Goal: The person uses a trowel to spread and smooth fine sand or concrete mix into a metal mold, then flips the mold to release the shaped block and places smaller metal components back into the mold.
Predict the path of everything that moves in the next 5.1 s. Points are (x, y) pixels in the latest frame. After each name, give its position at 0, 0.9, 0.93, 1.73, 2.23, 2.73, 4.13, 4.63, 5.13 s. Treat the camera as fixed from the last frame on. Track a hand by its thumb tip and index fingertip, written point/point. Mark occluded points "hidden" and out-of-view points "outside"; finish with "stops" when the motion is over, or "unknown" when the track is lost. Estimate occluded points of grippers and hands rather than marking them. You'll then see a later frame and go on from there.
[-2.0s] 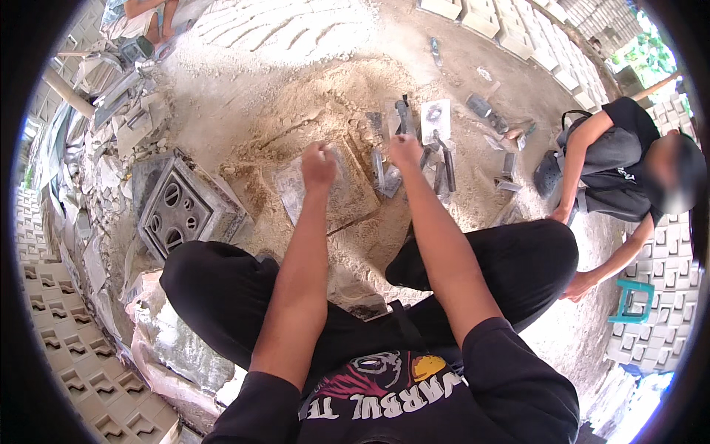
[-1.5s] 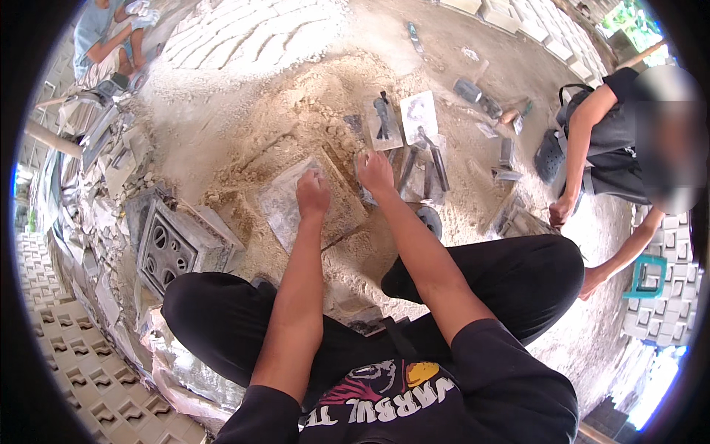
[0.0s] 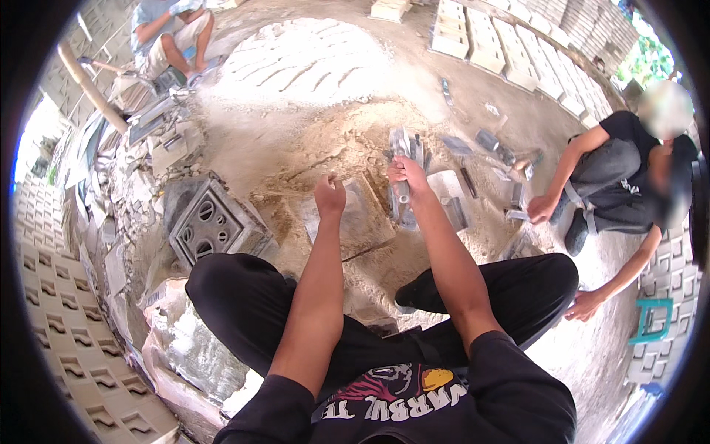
square-headed metal tamper: (402, 178) (153, 175) (150, 174) (139, 203) (149, 180) (163, 198) (149, 179) (133, 229) (147, 198)
left hand: (337, 178)/(335, 175) (200, 251)/(187, 268) (203, 249)/(190, 266) (200, 252)/(187, 269) (199, 251)/(185, 258) (199, 251)/(187, 256) (195, 252)/(185, 256) (196, 264)/(189, 263) (201, 254)/(190, 254)
right hand: (396, 158)/(402, 163) (145, 195)/(154, 192) (143, 194)/(152, 191) (144, 219)/(150, 212) (156, 200)/(162, 191) (171, 211)/(175, 206) (159, 190)/(165, 179) (146, 237)/(152, 230) (167, 210)/(171, 200)

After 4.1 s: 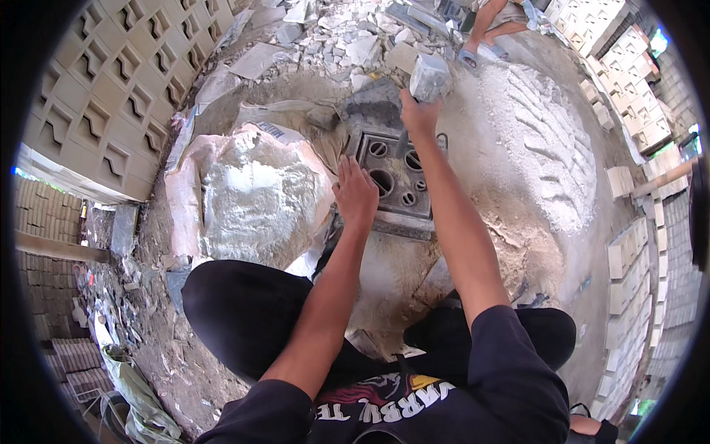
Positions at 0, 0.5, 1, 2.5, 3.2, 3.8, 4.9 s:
square-headed metal tamper: (427, 85) (371, 96) (435, 114) (531, 265) (511, 304) (519, 310) hidden
large metal tube insert: (380, 182) (380, 182) (380, 182) (380, 182) (380, 182) (380, 182) (382, 197)
left hand: (364, 167)/(351, 154) (354, 174)/(346, 162) (365, 173)/(354, 158) (502, 243)/(506, 235) (485, 263)/(490, 255) (330, 161)/(320, 164) (364, 175)/(353, 205)
right hand: (403, 91)/(413, 89) (353, 104)/(361, 106) (401, 121)/(410, 117) (517, 273)/(531, 273) (515, 295)/(520, 296) (378, 159)/(379, 156) (371, 196)/(386, 200)

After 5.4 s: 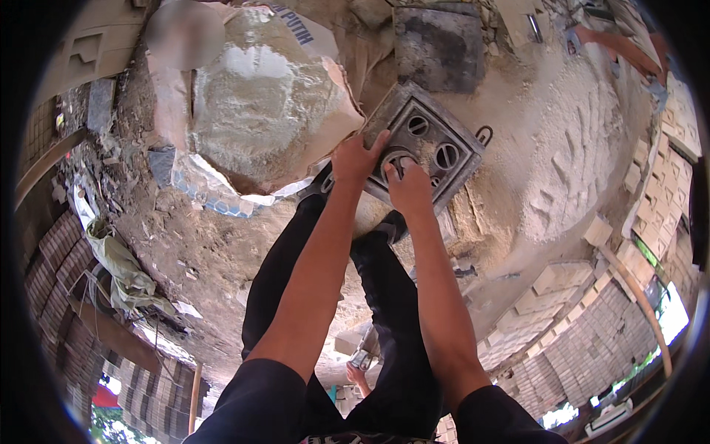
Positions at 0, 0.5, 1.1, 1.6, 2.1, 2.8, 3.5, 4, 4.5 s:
large metal tube insert: (397, 165) (412, 175) (364, 231) (404, 214) (411, 212) (414, 209) (403, 265) (403, 267) (419, 244)
medium metal tube insert: (447, 155) (447, 155) (447, 155) (441, 152) (440, 149) (472, 172) (438, 290) (424, 272) (431, 265)
left hand: (386, 135)/(364, 138) (375, 136)/(348, 119) (367, 206)/(374, 212) (408, 195)/(410, 198) (420, 198)/(408, 197) (425, 197)/(407, 198) (414, 244)/(409, 247) (417, 257)/(405, 258) (420, 242)/(406, 242)
right hand: (388, 166)/(401, 166) (409, 184)/(420, 192) (449, 214)/(444, 209) (432, 146)/(440, 160) (427, 144)/(444, 154) (477, 144)/(491, 167) (444, 292)/(435, 304) (433, 271)/(416, 278) (427, 265)/(423, 265)

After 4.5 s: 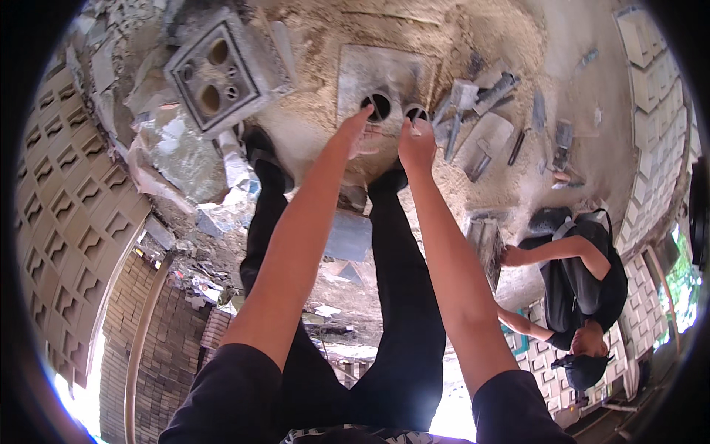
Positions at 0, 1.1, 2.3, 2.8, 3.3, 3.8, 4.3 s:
small metal tube insert: (232, 92) (234, 95) (223, 100) (162, 109) (333, 143) (394, 137) (410, 150)
left hand: (372, 104)/(376, 116) (257, 113)/(230, 95) (261, 111)/(240, 91) (257, 120)/(242, 95) (300, 151)/(306, 145) (373, 152)/(369, 151) (339, 136)/(337, 130)
right hand: (407, 119)/(417, 122) (248, 96)/(258, 76) (242, 100)/(264, 91) (189, 93)/(215, 80) (348, 143)/(349, 161) (396, 147)/(415, 148) (404, 154)/(414, 156)

